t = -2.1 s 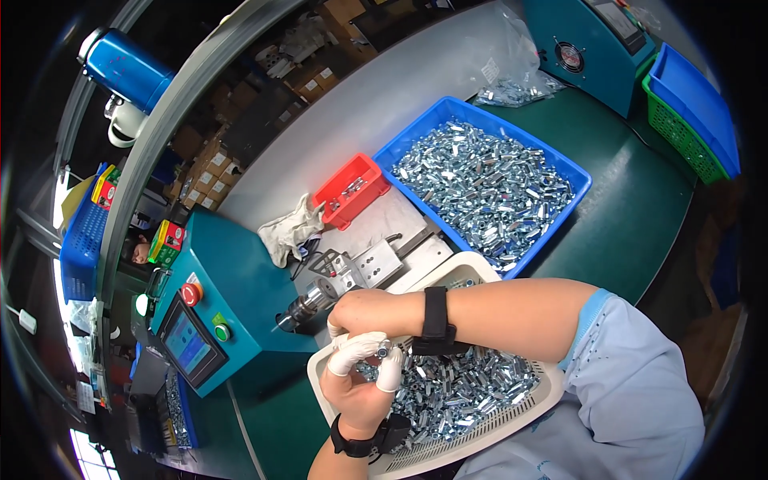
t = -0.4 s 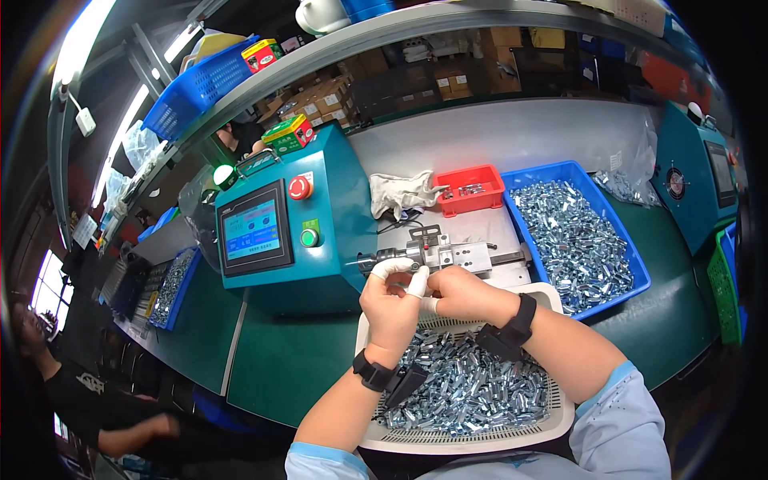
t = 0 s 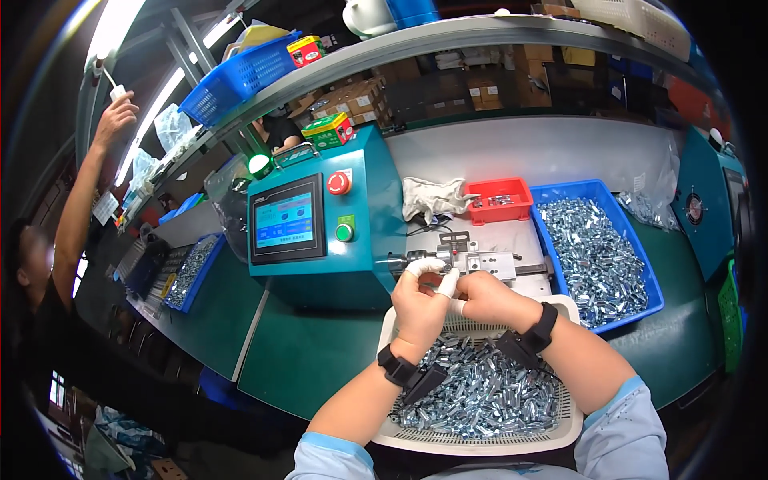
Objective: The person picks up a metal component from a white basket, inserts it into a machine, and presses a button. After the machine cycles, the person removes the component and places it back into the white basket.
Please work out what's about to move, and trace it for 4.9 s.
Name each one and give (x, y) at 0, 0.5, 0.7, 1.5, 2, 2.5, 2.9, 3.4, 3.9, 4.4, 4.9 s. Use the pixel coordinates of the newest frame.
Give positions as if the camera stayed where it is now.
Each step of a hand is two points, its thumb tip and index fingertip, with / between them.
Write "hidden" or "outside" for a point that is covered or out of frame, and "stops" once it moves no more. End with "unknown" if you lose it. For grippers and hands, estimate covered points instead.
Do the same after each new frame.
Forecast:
sliding steel clamp fixture with lever: (480, 264) (480, 265) (479, 260) (470, 259) (475, 261) (463, 266) (467, 260) (469, 266) (479, 251) (498, 253) (485, 251)
left hand: (452, 276)/(438, 267) (454, 265)/(448, 255) (465, 261)/(464, 250) (476, 315)/(469, 314) (465, 338)/(463, 339) (474, 345)/(469, 341) (482, 348)/(476, 339) (488, 336)/(489, 328) (494, 326)/(496, 317) (499, 325)/(501, 317) (494, 330)/(497, 317)
right hand: (447, 307)/(450, 301) (492, 228)/(493, 220) (487, 231)/(490, 221) (485, 243)/(485, 239) (483, 259)/(491, 266) (467, 274)/(464, 267) (468, 273)/(467, 267) (482, 263)/(480, 265) (485, 246)/(502, 251) (575, 207)/(589, 209) (487, 217)/(500, 232)

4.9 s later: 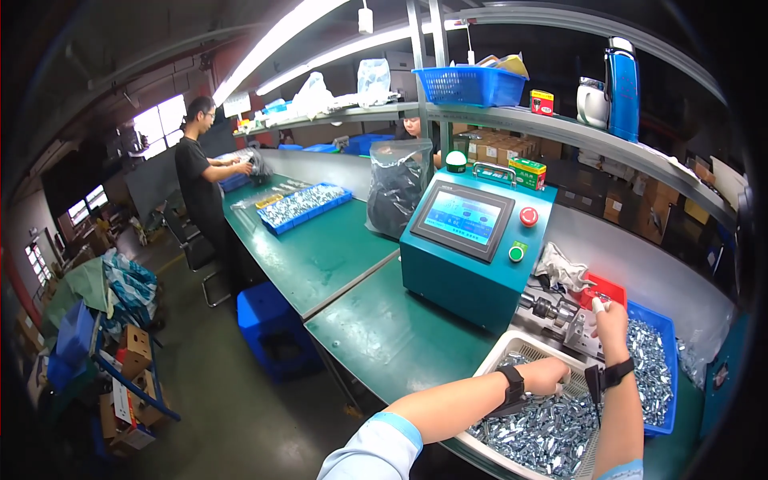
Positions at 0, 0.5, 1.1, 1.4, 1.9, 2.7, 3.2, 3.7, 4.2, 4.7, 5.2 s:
small silver metal sleeve: hidden (563, 330) (565, 319) (562, 315) hidden hidden hidden hidden hidden hidden hidden
small silver metal sleeve: hidden hidden hidden hidden hidden (563, 358) (505, 259) (564, 282) (579, 306) (587, 314) (580, 313)
sliding steel clamp fixture with lever: (581, 326) (567, 326) (572, 328) (572, 327) (566, 327) (560, 325) (561, 326) (569, 324) (587, 330) (580, 331) (574, 331)
left hand: (556, 391)/(561, 382) (563, 339)/(564, 327) (560, 320)/(559, 314) (557, 319)/(555, 314) (555, 363)/(554, 356) (558, 364)/(562, 358) (503, 269)/(501, 257) (555, 288)/(552, 278) (574, 317)/(571, 304) (582, 324)/(582, 310) (577, 323)/(579, 309)
right hand: (595, 302)/(596, 318) (580, 314)/(578, 317) (582, 315)/(581, 320) (582, 316)/(580, 319) (577, 328)/(575, 329) (563, 339)/(560, 339) (566, 340)/(564, 341) (567, 322)/(576, 336) (587, 312)/(595, 315) (582, 329)/(590, 328) (572, 324)/(579, 328)

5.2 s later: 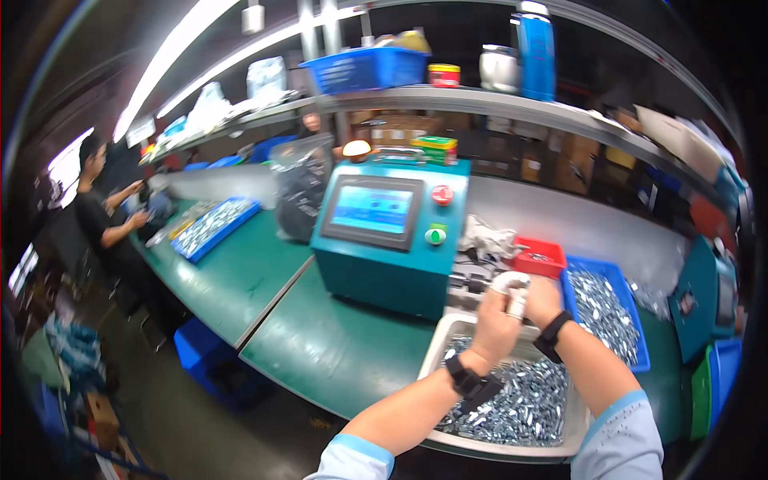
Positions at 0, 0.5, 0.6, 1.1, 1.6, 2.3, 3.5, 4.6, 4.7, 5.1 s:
small silver metal sleeve: (522, 284) (519, 297) (517, 298) (518, 306) (478, 272) (443, 241) (514, 299) (495, 284) (494, 284) (491, 290)
left hand: (521, 295)/(520, 280) (518, 306)/(515, 288) (517, 307)/(514, 290) (520, 316)/(517, 301) (477, 279)/(474, 265) (445, 250)/(442, 241) (513, 304)/(512, 291) (495, 291)/(493, 280) (495, 291)/(493, 280) (492, 295)/(490, 286)
right hand: (514, 292)/(523, 295) (525, 303)/(522, 314) (522, 305)/(520, 315) (513, 310)/(506, 319) (512, 310)/(505, 316) (514, 310)/(508, 317) (507, 312)/(503, 312) (569, 280)/(575, 283) (579, 284)/(585, 288) (524, 269)/(521, 284)

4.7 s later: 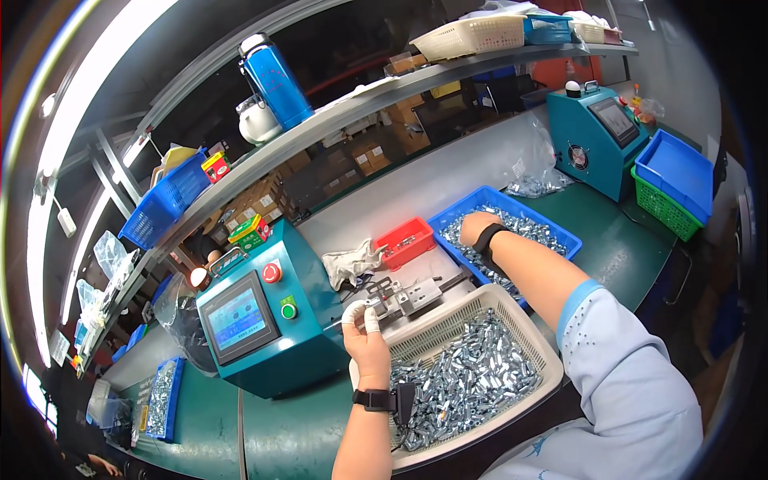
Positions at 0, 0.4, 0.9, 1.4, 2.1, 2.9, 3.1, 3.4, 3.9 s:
sliding steel clamp fixture with lever: (414, 296) (398, 296) (410, 286) (406, 292) (393, 296) (394, 300) (392, 299) stops
left hand: (372, 311)/(364, 303) (373, 315)/(367, 309) (382, 305)/(381, 299) (427, 342)/(418, 342) (390, 325)/(392, 316) (383, 322)/(390, 311) stops
right hand: (455, 235)/(465, 232) (387, 271)/(397, 282) (398, 269)/(399, 275) (404, 280)/(402, 282) (403, 309)/(405, 313) (404, 314)/(402, 315) (404, 316)/(406, 315) (410, 307)/(416, 306) (397, 301)/(413, 297)

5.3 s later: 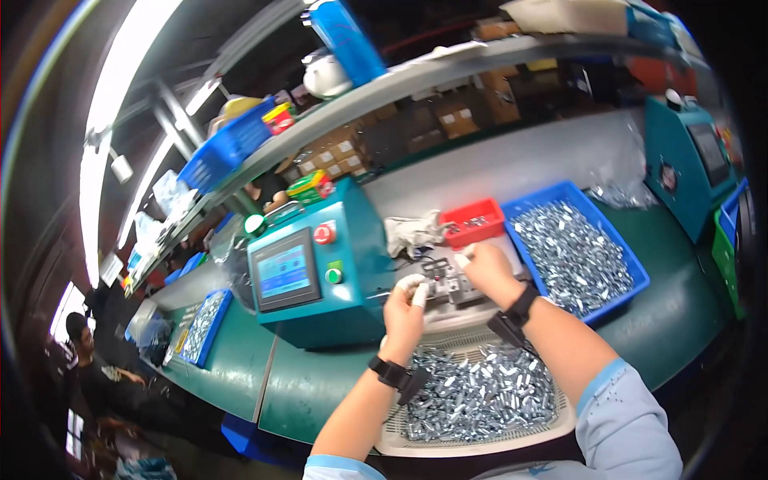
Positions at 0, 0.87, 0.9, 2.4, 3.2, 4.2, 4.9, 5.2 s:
small silver metal sleeve: hidden hidden hidden hidden hidden hidden (467, 329) (449, 289)
sliding steel clamp fixture with lever: (454, 283) (469, 284) (471, 283) (454, 284) (468, 276) (470, 270) (460, 284) (458, 287)
left hand: (427, 287)/(424, 279) (453, 279)/(451, 276) (456, 280)/(453, 277) (486, 372)/(487, 361) (493, 349)/(488, 345) (503, 332)/(502, 325) (468, 340)/(469, 326) (449, 297)/(452, 284)
right hand: (460, 259)/(467, 263) (466, 260)/(471, 267) (467, 260)/(473, 268) (460, 287)/(461, 297) (479, 260)/(489, 270) (569, 203)/(576, 194) (458, 257)/(457, 260) (464, 261)/(463, 261)

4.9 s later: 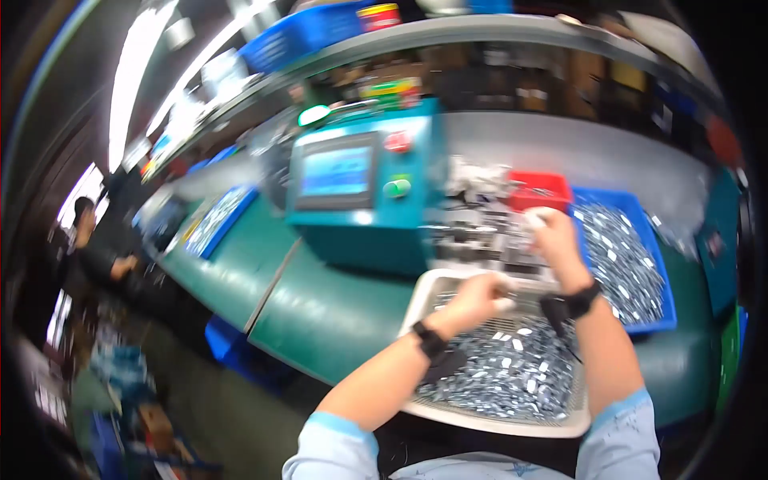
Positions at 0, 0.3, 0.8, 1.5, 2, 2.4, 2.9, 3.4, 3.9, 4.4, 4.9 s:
small silver metal sleeve: (510, 294) (510, 245) (506, 238) hidden hidden hidden hidden hidden hidden hidden hidden
sliding steel clamp fixture with lever: (516, 245) (513, 247) (515, 248) (513, 243) (511, 244) (509, 244) (506, 243) (512, 241) (514, 242) (532, 234) (531, 237)
left hand: (509, 305)/(513, 292) (506, 253)/(514, 241) (500, 241)/(500, 234) (525, 247)/(528, 228) (631, 463)/(645, 448) outside (502, 336)/(511, 327) (499, 342)/(493, 332) (509, 318)/(510, 317) (525, 308)/(526, 306) (534, 312)/(532, 308)
right hand: (526, 217)/(522, 220) (529, 224)/(526, 223) (528, 224)/(525, 223) (531, 227)/(527, 228) (516, 256)/(525, 269) (516, 259)/(514, 263) (513, 260)/(510, 260) (524, 252)/(520, 256) (519, 238)/(532, 250) (556, 205)/(567, 207) (605, 201)/(619, 207)

